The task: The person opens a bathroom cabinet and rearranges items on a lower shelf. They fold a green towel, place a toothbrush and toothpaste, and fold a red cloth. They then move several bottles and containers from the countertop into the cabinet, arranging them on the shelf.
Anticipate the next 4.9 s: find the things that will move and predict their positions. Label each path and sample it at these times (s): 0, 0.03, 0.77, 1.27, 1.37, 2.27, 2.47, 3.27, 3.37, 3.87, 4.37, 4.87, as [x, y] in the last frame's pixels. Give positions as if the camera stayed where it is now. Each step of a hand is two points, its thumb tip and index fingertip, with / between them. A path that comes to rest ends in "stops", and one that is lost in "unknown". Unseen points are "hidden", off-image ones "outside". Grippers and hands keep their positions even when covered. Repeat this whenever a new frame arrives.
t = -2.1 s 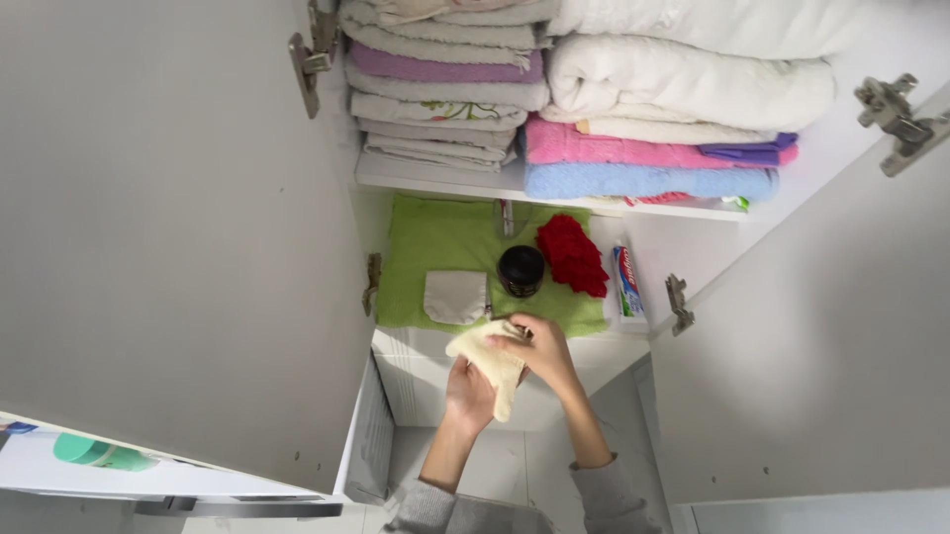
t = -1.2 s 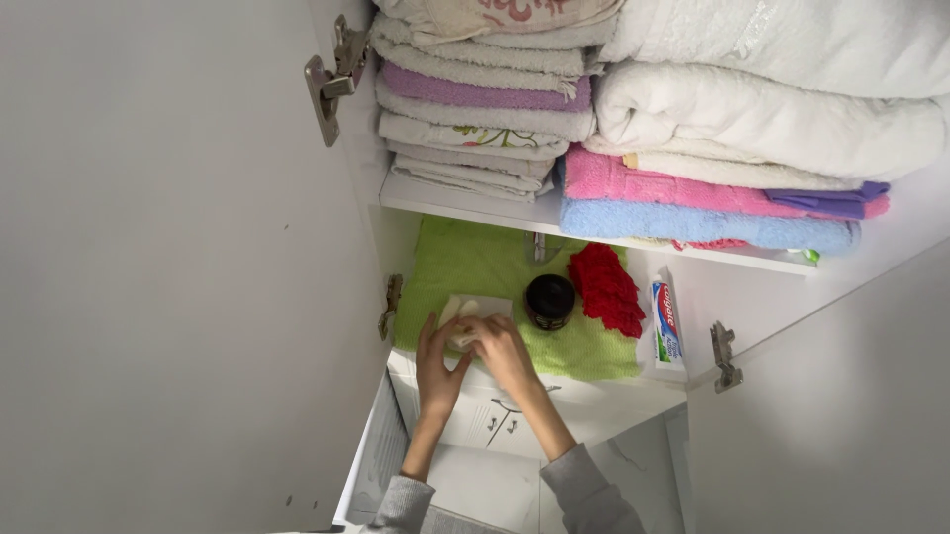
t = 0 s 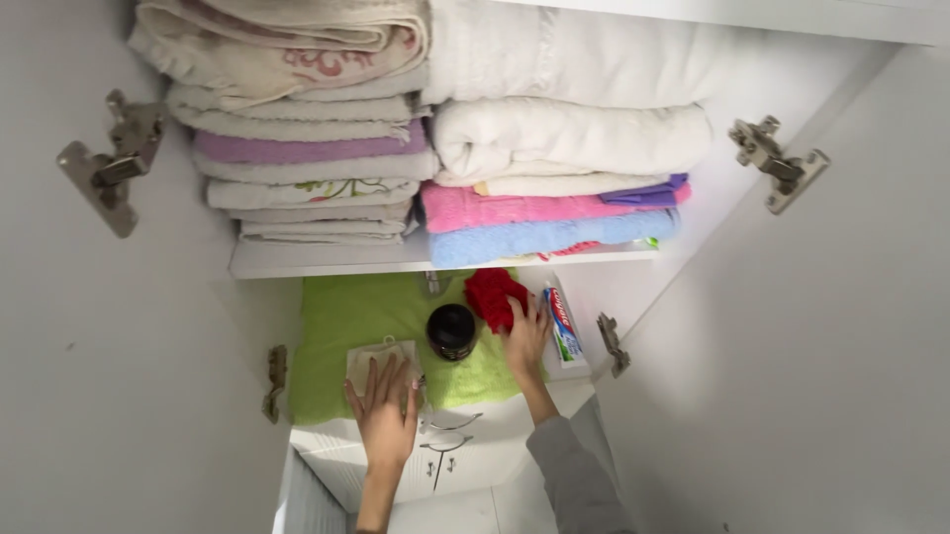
cream bath mitt: [383, 371] [382, 369] [388, 395] stops
red crocheted cloth: [496, 298] [496, 296] [534, 490] outside outside outside outside outside outside outside outside outside
left hand: [419, 386]/[404, 363] [422, 386]/[410, 364] outside/[488, 433] outside outside outside outside [380, 527]/[408, 533] outside outside outside outside
right hand: [501, 328]/[511, 296] [507, 322]/[518, 294] [585, 437]/[555, 437] [648, 497]/[599, 526] [630, 521]/[586, 510] outside outside [562, 520]/[571, 495] outside/[560, 516] outside outside/[552, 506] outside/[534, 496]

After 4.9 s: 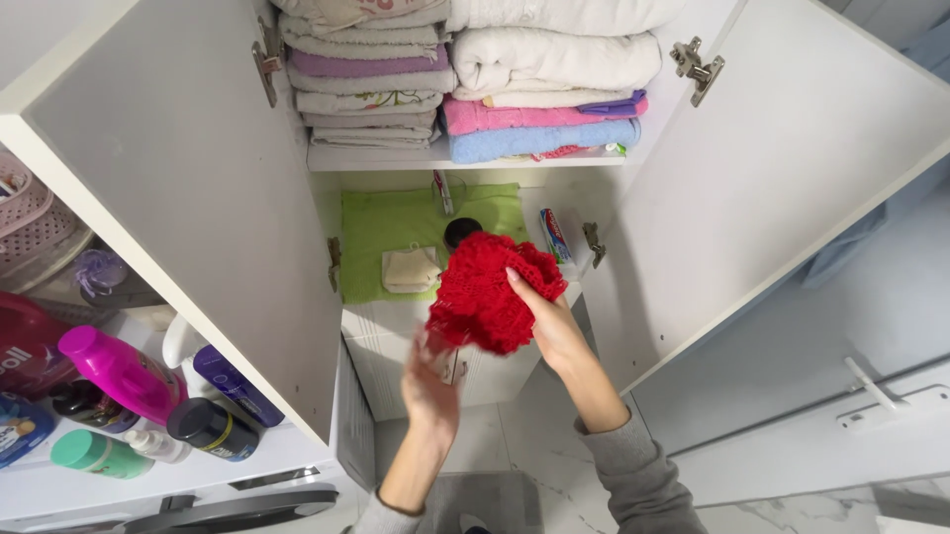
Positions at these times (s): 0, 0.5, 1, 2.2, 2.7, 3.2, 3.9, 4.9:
red crocheted cloth: [493, 294] [473, 364] [498, 339] [449, 325] [512, 232] [518, 196] [520, 203] [525, 215]
Colgate toothpaste tube: [554, 234] [554, 234] [554, 234] [554, 234] hidden hidden [537, 231] [535, 252]
left hand: [414, 331]/[428, 323] [468, 336]/[490, 344] [433, 377]/[454, 375] [423, 321]/[425, 313] [508, 229]/[480, 211] [513, 188]/[494, 178] [527, 211]/[531, 198] [525, 190]/[525, 203]
right hand: [504, 271]/[517, 259] [463, 420]/[455, 400] [512, 301]/[546, 269] [476, 321]/[481, 296] [530, 233]/[547, 219] [536, 185]/[533, 177] [533, 243]/[549, 224] [531, 258]/[531, 231]

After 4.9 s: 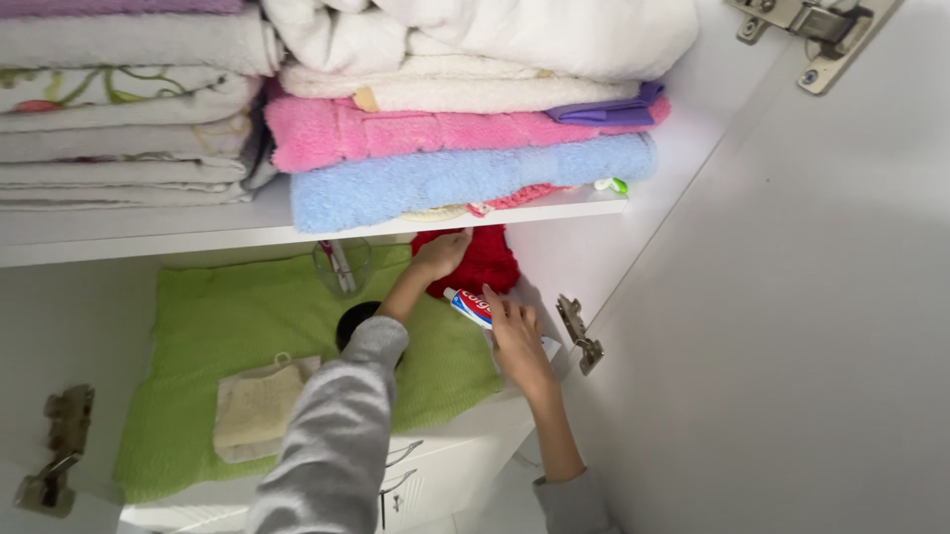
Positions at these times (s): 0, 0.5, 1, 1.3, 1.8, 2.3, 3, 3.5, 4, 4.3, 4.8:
cream bath mitt: [260, 406] [260, 406] [249, 405] [236, 394] [222, 404] [367, 392] [482, 205] [471, 189] [477, 199] [461, 253] [461, 253]
white folded washcloth: [263, 414] [263, 414] [254, 413] [243, 405] [224, 399] [370, 401] [481, 214] [472, 202] [479, 207] [464, 260] [464, 260]
red crocheted cloth: [472, 261] [452, 264] stops
Colgate toothpaste tube: [494, 317] [449, 327] [474, 295] [474, 295] [474, 295] [474, 295] [474, 295] [474, 295] [474, 295] [479, 290] [492, 308]
left hand: [470, 227]/[470, 244] [255, 412]/[245, 395] [244, 405]/[203, 411] [220, 408]/[191, 396] [194, 426]/[167, 411] [340, 403]/[308, 358] [464, 202]/[441, 195] [464, 201]/[460, 172] [463, 220]/[467, 216] [446, 295]/[457, 279] [459, 286]/[474, 270]
right hand: [492, 332]/[487, 290] [454, 345]/[440, 308] [261, 406]/[302, 374] [256, 400]/[279, 368] [225, 420]/[271, 340] [385, 380]/[397, 339] [501, 203]/[500, 187] [487, 206]/[482, 188] [485, 233]/[490, 214] [481, 313]/[488, 281] [482, 319]/[501, 300]

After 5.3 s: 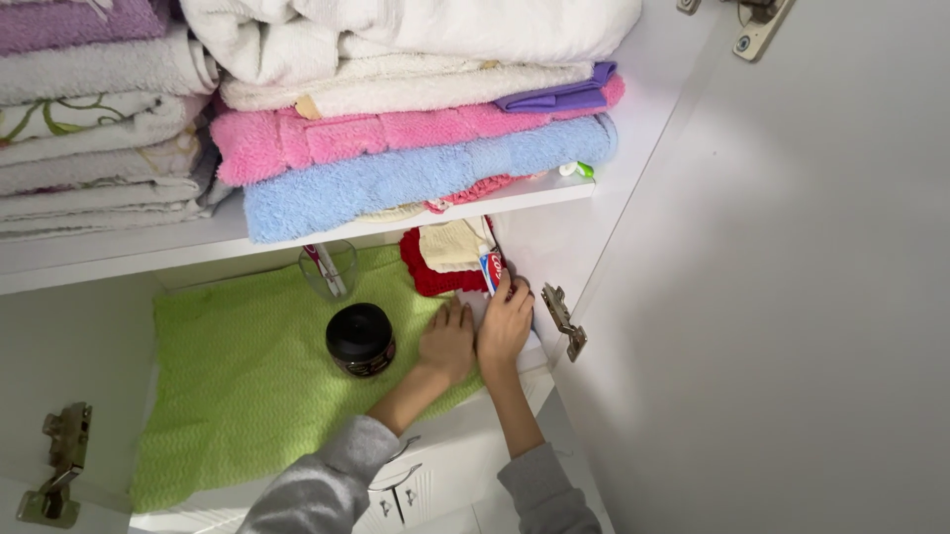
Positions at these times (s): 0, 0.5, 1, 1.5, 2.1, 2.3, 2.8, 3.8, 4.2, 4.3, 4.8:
Colgate toothpaste tube: [497, 286] [497, 315] stops
green towel: [304, 371] [304, 371] [302, 363] [313, 362] [284, 364] [295, 365] [295, 365] [310, 369] [311, 369] [309, 368] [294, 379]
white drawer with metal handle: [389, 452] [389, 452] [389, 452] [389, 452] [372, 450] [369, 456] [389, 453] [390, 471] stops
left hand: [469, 342]/[467, 307] [426, 388]/[432, 357] [250, 335]/[222, 316] [259, 324]/[223, 303] [283, 447]/[236, 417] [273, 468]/[225, 446] [261, 484]/[214, 475] [444, 423]/[442, 407] [460, 394]/[456, 390] [461, 395]/[455, 393] [350, 434]/[366, 442]
right hand: [477, 303]/[505, 270] [461, 330]/[458, 304] [381, 302]/[366, 285] [374, 288]/[382, 267] [364, 467]/[358, 454] [342, 490]/[351, 461] [369, 482]/[361, 477] [389, 489]/[389, 491] [384, 495]/[379, 489] [383, 495]/[378, 487] [370, 489]/[370, 487]

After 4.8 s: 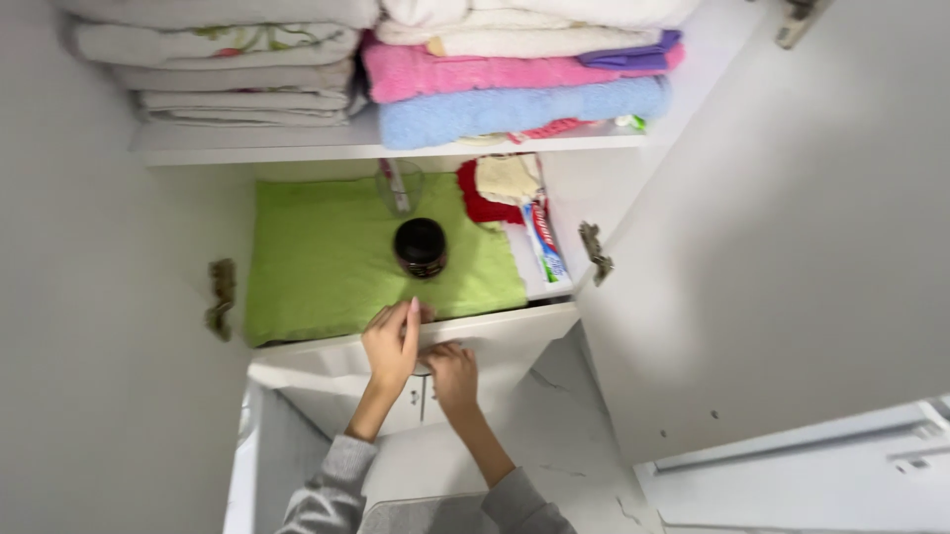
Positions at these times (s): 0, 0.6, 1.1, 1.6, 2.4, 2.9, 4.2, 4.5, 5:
green towel: [380, 255] [370, 251] [377, 248] [376, 251] [364, 252] [363, 252] [356, 250] [358, 268] [358, 268]
white drawer with metal handle: [430, 349] [429, 345] [428, 342] [425, 342] [424, 342] [424, 335] [418, 338] [419, 330] [412, 349]
left hand: [421, 305]/[431, 315] [424, 312]/[425, 309] [468, 304]/[473, 308] [480, 305]/[488, 295] [328, 320]/[313, 292] [322, 340]/[322, 321] [356, 331]/[353, 327] [356, 374]/[356, 365] [353, 360]/[356, 345]
right hand: [420, 361]/[419, 360] [415, 354]/[416, 355] [419, 354]/[418, 350] [418, 353]/[420, 350] [409, 352]/[408, 349] [408, 345]/[407, 337] [406, 347]/[403, 344] [409, 338]/[405, 335] [431, 342]/[423, 341]

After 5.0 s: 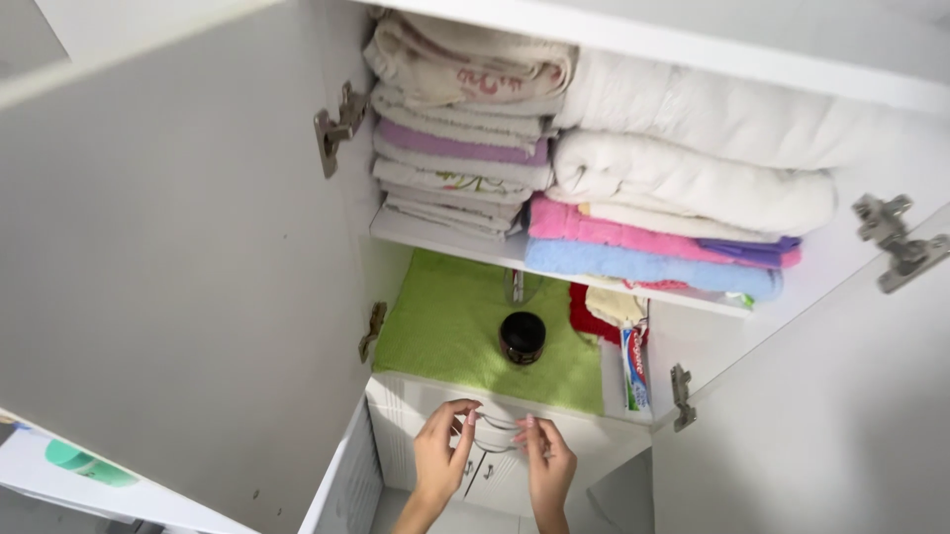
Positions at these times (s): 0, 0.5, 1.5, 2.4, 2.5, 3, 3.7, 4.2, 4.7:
bright pink bottle: hidden [113, 425] [113, 425] [185, 440] [190, 439] [104, 411] outside outside outside
left hand: [471, 419]/[476, 408] [447, 509]/[456, 491] outside outside/[21, 533] outside/[28, 527] outside outside outside outside
right hand: [526, 427]/[519, 425] [509, 482]/[489, 490] outside [161, 457]/[170, 452] [168, 450]/[174, 448] [65, 442]/[82, 430] outside outside outside

